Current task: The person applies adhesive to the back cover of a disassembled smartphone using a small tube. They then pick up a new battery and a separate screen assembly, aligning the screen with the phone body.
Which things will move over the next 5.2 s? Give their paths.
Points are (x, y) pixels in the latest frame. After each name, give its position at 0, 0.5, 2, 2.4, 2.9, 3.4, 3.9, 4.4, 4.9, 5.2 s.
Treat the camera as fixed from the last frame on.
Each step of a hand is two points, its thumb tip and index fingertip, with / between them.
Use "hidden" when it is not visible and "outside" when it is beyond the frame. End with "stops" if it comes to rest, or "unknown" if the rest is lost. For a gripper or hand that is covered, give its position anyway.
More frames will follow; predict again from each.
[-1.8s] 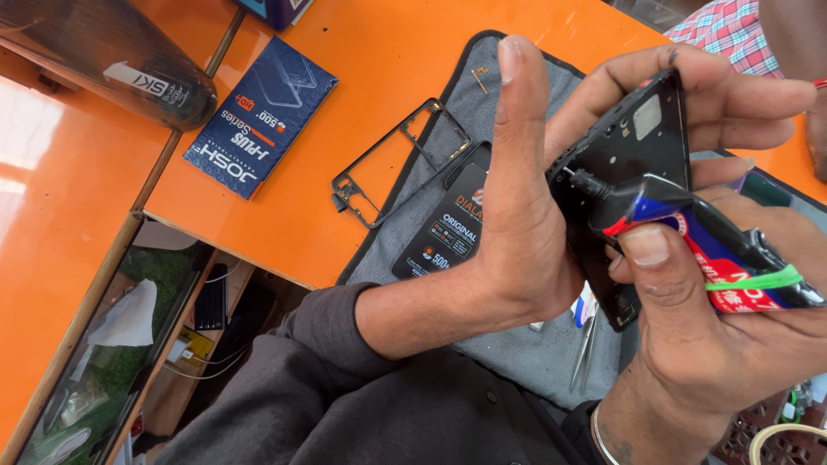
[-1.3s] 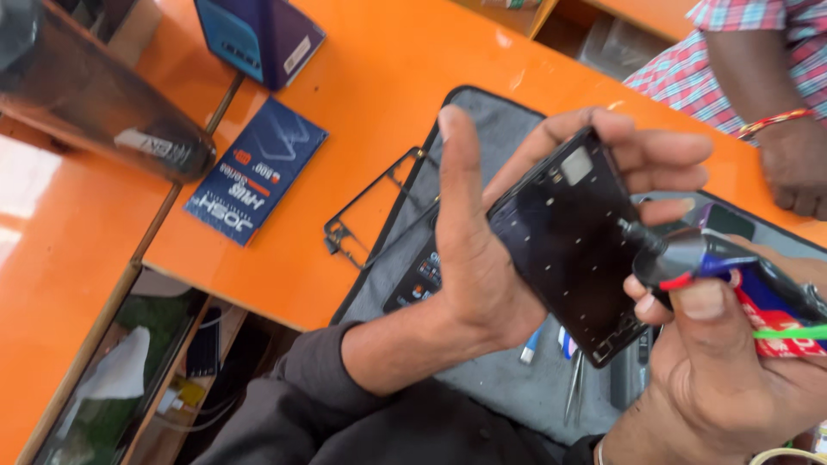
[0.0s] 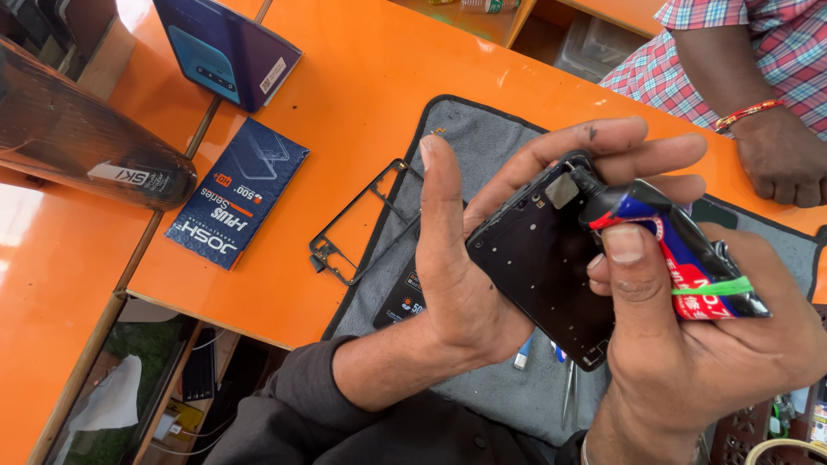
black phone body panel: (550, 256) (548, 254) (548, 253) (546, 252) (544, 251) (541, 245) (590, 227) (588, 297) (564, 249) (571, 240)
red and blue adhesive tube: (677, 252) (671, 250) (680, 243) (680, 246) (677, 251) (719, 285) (789, 260) (747, 176) (637, 259) (646, 260)
left hand: (414, 147)/(626, 133) (410, 148)/(623, 135) (409, 146)/(606, 151) (404, 145)/(610, 131) (400, 144)/(606, 125) (390, 143)/(585, 123) (441, 134)/(562, 64) (550, 182)/(652, 263) (521, 168)/(617, 178) (533, 172)/(611, 151)
right hand: (624, 224)/(642, 241) (622, 223)/(640, 240) (634, 214)/(648, 233) (632, 217)/(644, 243) (636, 217)/(646, 246) (680, 276)/(678, 282) (793, 288)/(755, 261) (742, 204)/(709, 198) (604, 233)/(605, 238) (609, 238)/(608, 249)

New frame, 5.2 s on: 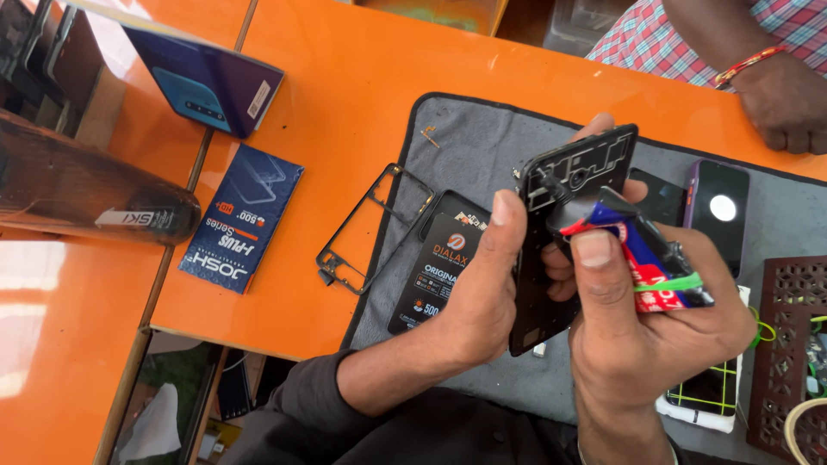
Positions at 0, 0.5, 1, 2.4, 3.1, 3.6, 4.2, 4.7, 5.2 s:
black phone body panel: (556, 239) (548, 229) (545, 228) (547, 225) (546, 224) (541, 224) (547, 225) (547, 225) (550, 213)
red and blue adhesive tube: (636, 252) (629, 236) (625, 237) (620, 240) (617, 240) (614, 245) (620, 251) (618, 252) (608, 260)
left hand: (503, 176)/(589, 137) (504, 183)/(599, 209) (504, 186)/(601, 207) (503, 186)/(594, 195) (498, 187)/(586, 185) (491, 187)/(585, 195) (499, 187)/(593, 191) (498, 185)/(595, 198) (492, 185)/(588, 193)
right hand: (593, 234)/(597, 242) (591, 228)/(594, 236) (589, 221)/(595, 256) (583, 232)/(590, 242) (578, 236)/(595, 238) (574, 240)/(610, 235) (582, 243)/(599, 242) (582, 244)/(605, 241) (567, 246)/(591, 247)

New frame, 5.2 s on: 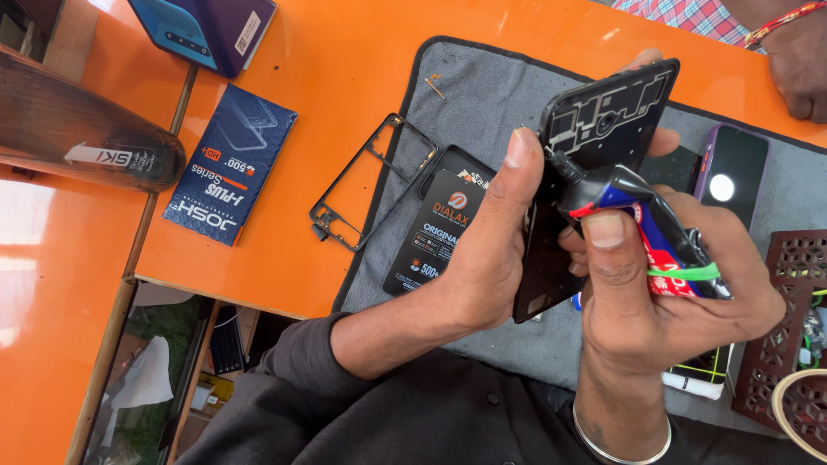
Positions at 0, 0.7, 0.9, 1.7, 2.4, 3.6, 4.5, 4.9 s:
black phone body panel: (581, 174) (588, 169) (590, 168) (587, 164) (582, 162) (559, 144) (547, 142) (541, 139)
red and blue adhesive tube: (647, 230) (638, 240) (636, 241) (628, 251) (620, 262) (596, 268) (591, 276) (588, 277)
left hand: (518, 139)/(626, 153) (507, 129)/(621, 152) (503, 125)/(620, 156) (496, 119)/(614, 143) (488, 110)/(612, 141) (462, 77)/(590, 96) (443, 74)/(569, 103) (441, 63)/(563, 99)
right hand: (603, 212)/(626, 215) (600, 224)/(633, 216) (594, 228)/(621, 220) (586, 246)/(620, 232) (578, 259)/(615, 240) (552, 256)/(583, 241) (545, 266)/(573, 259) (543, 265)/(573, 269)

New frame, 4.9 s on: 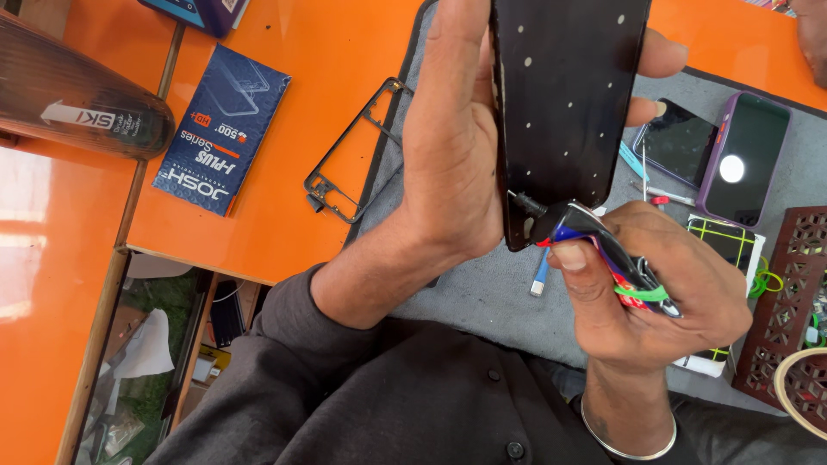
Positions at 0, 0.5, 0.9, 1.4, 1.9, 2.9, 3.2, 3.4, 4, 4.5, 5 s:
black phone body panel: (565, 97) (552, 96) (538, 95) (529, 93) (529, 90) (531, 74) (549, 93) (554, 109) (515, 208) (517, 134) (525, 138)
red and blue adhesive tube: (607, 253) (598, 257) (591, 260) (588, 265) (591, 268) (743, 150) (708, 101) (726, 64) (660, 55) (543, 231) (539, 226)
left hand: (453, 4)/(591, 49) outside/(584, 35) outside/(568, 33) outside/(533, 27) outside/(527, 29) outside (405, 19)/outside outside/(557, 6) (403, 83)/(570, 122) (380, 94)/(530, 76) (402, 75)/(560, 48)
right hand: (560, 239)/(590, 245) (555, 243)/(590, 244) (545, 247)/(584, 244) (540, 247)/(580, 247) (543, 257)/(580, 246) (773, 165)/(696, 149) (740, 83)/(706, 83) (761, 54)/(715, 63) (692, 50)/(659, 55) (495, 226)/(528, 197) (480, 217)/(523, 201)

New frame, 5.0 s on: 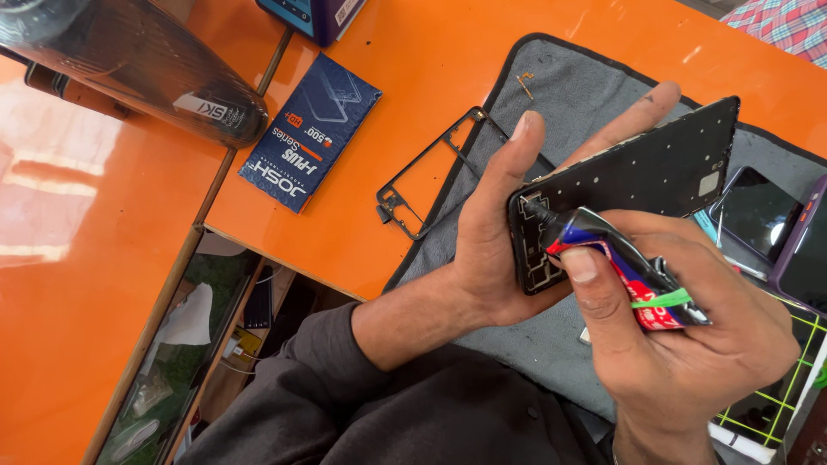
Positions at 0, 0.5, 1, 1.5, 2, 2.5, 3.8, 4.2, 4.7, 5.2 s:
black phone body panel: (620, 183) (623, 184) (626, 184) (622, 186) (623, 189) (623, 186) (613, 162) (611, 159) (607, 154) (646, 182)
red and blue adhesive tube: (625, 265) (623, 263) (624, 263) (618, 266) (616, 270) (615, 280) (608, 308) (612, 315) (645, 323) outside
left hand: (523, 113)/(661, 107) (525, 125)/(653, 114) (529, 118)/(658, 111) (531, 116)/(665, 101) (536, 115)/(669, 102) (532, 116)/(655, 114) (500, 87)/(640, 86) (496, 89)/(635, 98) (493, 69)/(640, 64) (528, 122)/(655, 114)
right hand: (570, 248)/(610, 240) (572, 245)/(611, 238) (568, 240)/(606, 243) (566, 244)/(604, 246) (562, 249)/(602, 252) (559, 256)/(607, 262) (557, 281)/(602, 280) (559, 287)/(602, 290) (599, 298)/(633, 305) outside

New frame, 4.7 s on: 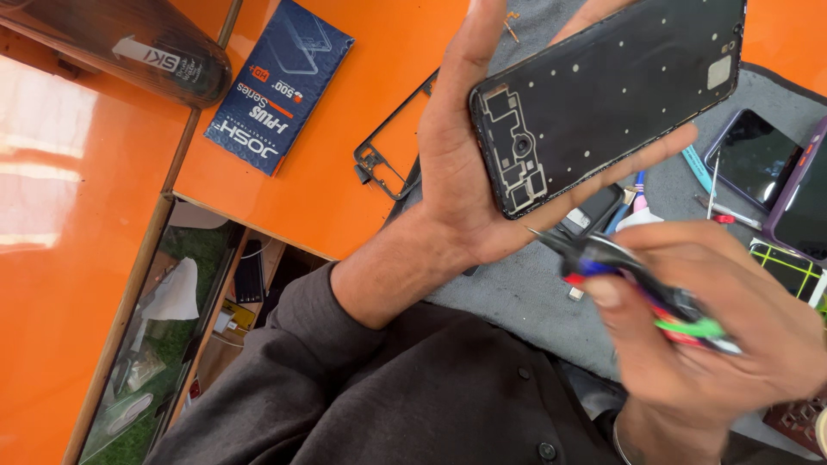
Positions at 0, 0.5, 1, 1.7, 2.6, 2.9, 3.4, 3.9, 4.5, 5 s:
black phone body panel: (605, 98) (646, 132) (732, 179) (599, 118) (606, 120) (611, 120) (609, 121) (607, 125) (603, 121) (599, 118)
red and blue adhesive tube: (643, 284) outside outside (677, 253) (651, 240) (654, 239) (649, 237) (647, 244) (642, 250) (655, 270)
left hand: outside (515, 63)/(660, 49) (575, 82)/(681, 175) (505, 7)/(655, 59) outside/(663, 103) outside/(667, 106) (533, 3)/(662, 107) outside/(676, 98) outside/(653, 83) outside/(660, 64)
right hand: (594, 260)/(630, 266) outside outside (634, 249)/(662, 249) (607, 222)/(643, 224) (607, 217)/(646, 222) (609, 222)/(646, 221) (598, 221)/(640, 216) (592, 228)/(636, 222) (605, 247)/(638, 241)

